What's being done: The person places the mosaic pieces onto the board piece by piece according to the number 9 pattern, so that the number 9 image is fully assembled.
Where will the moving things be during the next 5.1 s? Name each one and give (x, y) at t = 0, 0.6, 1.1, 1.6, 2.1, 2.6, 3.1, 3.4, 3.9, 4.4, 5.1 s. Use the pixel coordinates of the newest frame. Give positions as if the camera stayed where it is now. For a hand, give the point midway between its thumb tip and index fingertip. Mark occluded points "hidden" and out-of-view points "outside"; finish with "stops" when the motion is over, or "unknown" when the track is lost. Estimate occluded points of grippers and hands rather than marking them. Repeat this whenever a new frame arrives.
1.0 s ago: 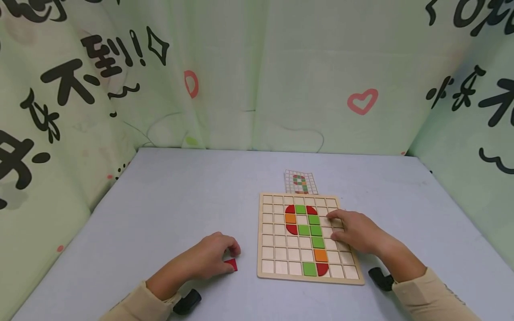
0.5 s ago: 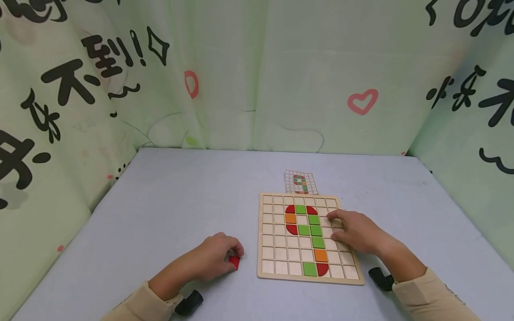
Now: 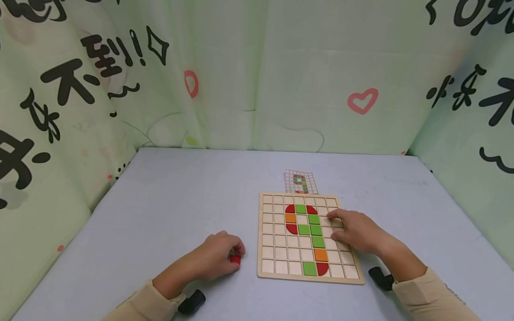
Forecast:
red quarter-circle mosaic piece: (235, 259) (246, 257) (262, 257) (273, 258) (281, 258) (289, 257) (294, 261) (296, 263) (296, 265) stops
left hand: (248, 260) (258, 257) (273, 258) (285, 259) (293, 259) (300, 258) (306, 262) (307, 264) (305, 265) (305, 266) (301, 264)

